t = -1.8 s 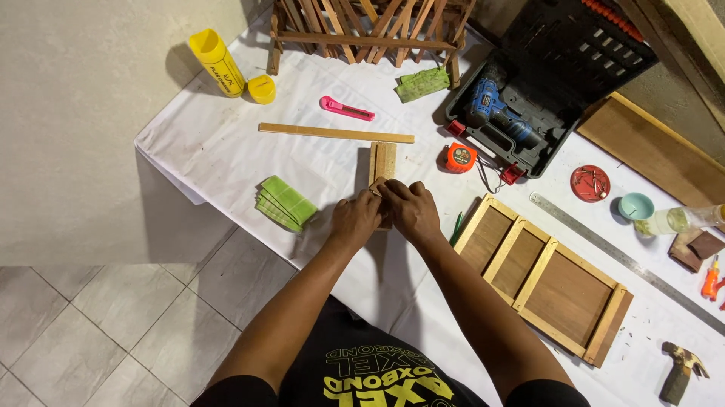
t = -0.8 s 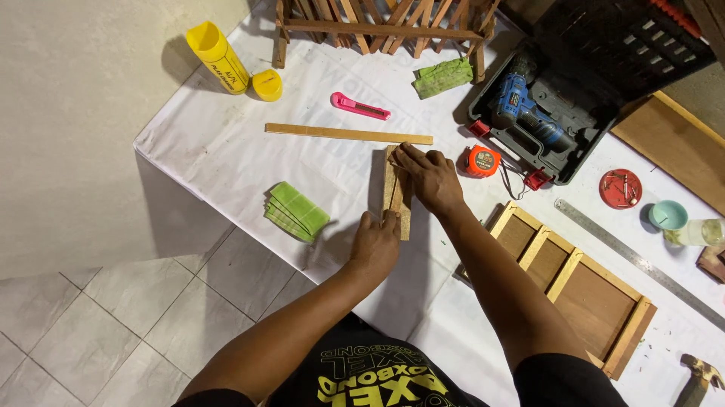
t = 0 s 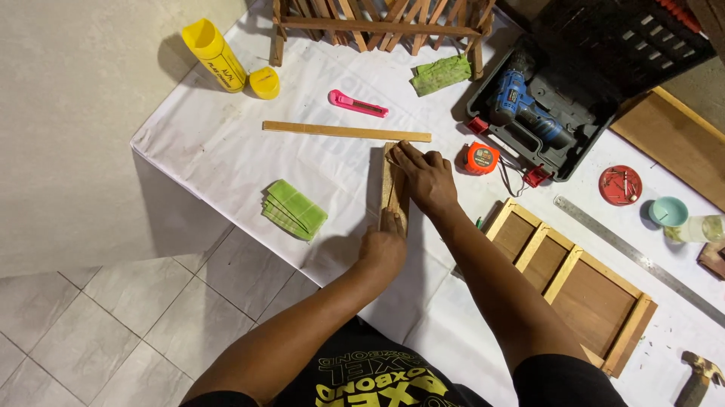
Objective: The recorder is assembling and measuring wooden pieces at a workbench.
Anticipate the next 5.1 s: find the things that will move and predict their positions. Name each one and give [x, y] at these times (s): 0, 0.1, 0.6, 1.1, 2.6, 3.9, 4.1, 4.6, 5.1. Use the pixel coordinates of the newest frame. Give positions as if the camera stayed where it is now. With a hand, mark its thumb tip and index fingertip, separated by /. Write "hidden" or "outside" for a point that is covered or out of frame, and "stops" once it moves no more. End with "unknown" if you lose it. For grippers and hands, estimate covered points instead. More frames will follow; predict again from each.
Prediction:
short thin wooden strip: [395, 190] [396, 188] [392, 184] [395, 185] [392, 185] [391, 177] [394, 182] [390, 176] [392, 186]
folded brown sandpaper: [397, 155] [397, 153] [390, 188] [392, 171] [391, 151] [385, 190] [391, 172] [384, 187] [392, 146]
left hand: [392, 246]/[393, 212] [387, 244]/[393, 212] [390, 234]/[388, 207] [391, 242]/[392, 210] [383, 245]/[389, 210] [385, 245]/[385, 211] [382, 246]/[387, 211] [383, 242]/[384, 209] [376, 242]/[387, 212]
right hand: [409, 173]/[395, 149] [410, 172]/[397, 146] [397, 208]/[389, 182] [395, 193]/[387, 168] [402, 170]/[387, 146] [389, 210]/[379, 187] [396, 189]/[387, 168] [391, 211]/[379, 184] [404, 159]/[387, 139]

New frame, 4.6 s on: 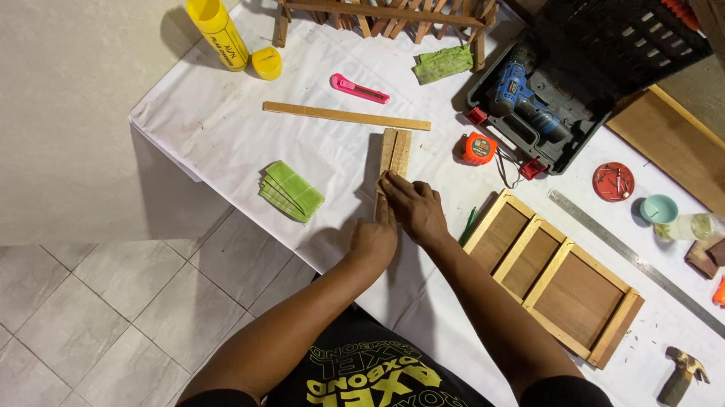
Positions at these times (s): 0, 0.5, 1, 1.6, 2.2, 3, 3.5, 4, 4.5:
short thin wooden strip: [393, 173] [394, 182] [394, 179] [391, 177] [399, 182] [399, 181] [386, 201] [379, 187] [386, 182]
folded brown sandpaper: [387, 183] [396, 143] [390, 189] [387, 190] [407, 146] [417, 174] [431, 171] [391, 186] [389, 184]
left hand: [383, 238]/[385, 206] [376, 238]/[388, 209] [380, 241]/[386, 210] [378, 237]/[383, 206] [400, 240]/[394, 212] [388, 173]/[393, 161] [363, 208]/[357, 202] [377, 208]/[371, 203] [382, 215]/[375, 174]
right hand: [393, 207]/[382, 180] [408, 156]/[391, 135] [397, 214]/[384, 185] [390, 212]/[382, 186] [415, 168]/[406, 137] [416, 191]/[422, 171] [434, 195]/[433, 168] [392, 212]/[382, 187] [384, 221]/[383, 183]

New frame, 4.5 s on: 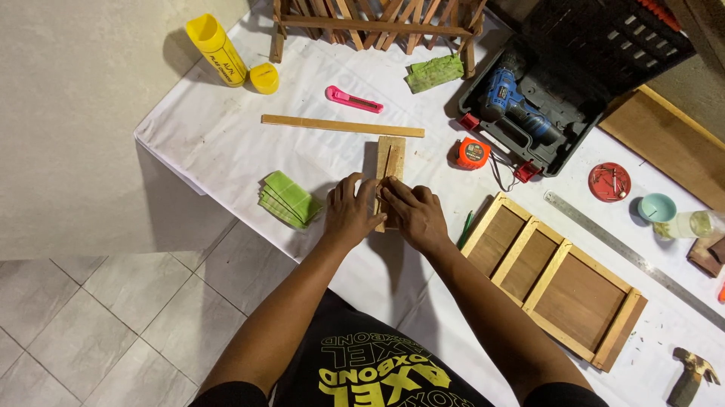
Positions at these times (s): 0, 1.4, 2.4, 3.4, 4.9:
folded brown sandpaper: [389, 188] [392, 149] [392, 173] [394, 182] [392, 187]
left hand: [383, 219]/[375, 179] [389, 215]/[361, 172] stops
right hand: [384, 224]/[383, 188] [398, 163]/[390, 142] [392, 196]/[387, 170] [395, 213]/[390, 179] [392, 212]/[387, 185]

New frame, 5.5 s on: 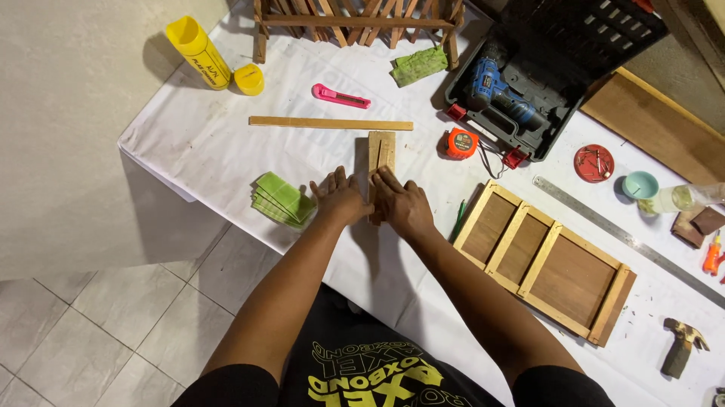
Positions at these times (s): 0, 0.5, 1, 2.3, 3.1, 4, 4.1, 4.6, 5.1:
short thin wooden strip: [379, 181] [379, 184] [379, 182] [380, 178] [380, 178] [380, 187] [379, 184] [383, 183] [392, 174]
folded brown sandpaper: [379, 177] [380, 142] [380, 175] [381, 185] [380, 180] [412, 197] [411, 201] [425, 209] [438, 216]
left hand: [373, 211]/[351, 174] [380, 210]/[350, 174] [376, 210]/[351, 172] [376, 205]/[352, 170] [378, 207]/[352, 170] [385, 215]/[361, 170] [385, 211]/[364, 174] [379, 191]/[379, 185] [386, 181]/[386, 175]
right hand: [380, 208]/[374, 174] [389, 162]/[378, 135] [382, 212]/[377, 173] [387, 206]/[377, 184] [384, 202]/[376, 178] [413, 218]/[409, 196] [412, 219]/[407, 198] [395, 191]/[400, 173] [398, 173]/[397, 170]

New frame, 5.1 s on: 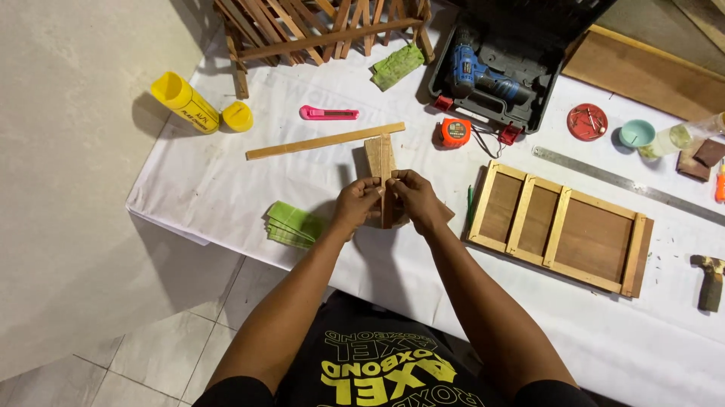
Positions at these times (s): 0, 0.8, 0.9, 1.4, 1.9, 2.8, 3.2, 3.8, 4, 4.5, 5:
short thin wooden strip: [386, 181] [392, 174] [392, 175] [408, 187] [444, 204] [489, 230] stops
left hand: [382, 189]/[381, 183] [395, 185]/[387, 169] [397, 187]/[394, 178] [421, 197]/[420, 190] [491, 230]/[487, 223] [552, 247]/[548, 238] [587, 251]/[577, 241] [581, 248]/[572, 234] stops
right hand: [392, 180]/[390, 176] [401, 178]/[393, 180] [403, 178]/[398, 182] [433, 201]/[431, 200] [504, 235]/[500, 233] [564, 252]/[563, 245] [585, 255]/[589, 245] [587, 253]/[591, 241] stops

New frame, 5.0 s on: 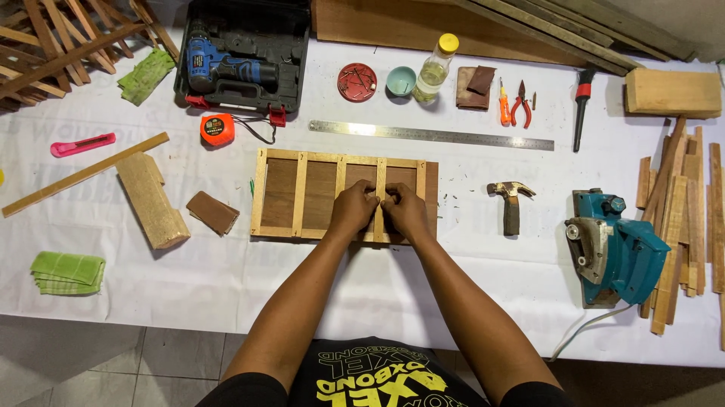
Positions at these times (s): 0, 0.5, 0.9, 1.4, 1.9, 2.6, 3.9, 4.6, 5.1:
orange tape measure: [217, 129] [217, 129] [217, 129] [217, 129] [217, 129] [217, 129] [225, 137] [416, 168] [443, 166]
left hand: [378, 198]/[372, 186] [380, 199]/[371, 185] [387, 207]/[381, 192] [384, 214]/[378, 202] [374, 176]/[372, 165] [259, 149]/[253, 139] [212, 128]/[220, 127] [364, 169]/[362, 176] [373, 160]/[370, 167]
right hand: [384, 202]/[389, 188] [386, 203]/[391, 188] [395, 201]/[397, 190] [390, 211]/[391, 199] [388, 178]/[391, 166] [269, 153]/[268, 138] [207, 152]/[204, 114] [403, 177]/[402, 171] [432, 172]/[434, 168]

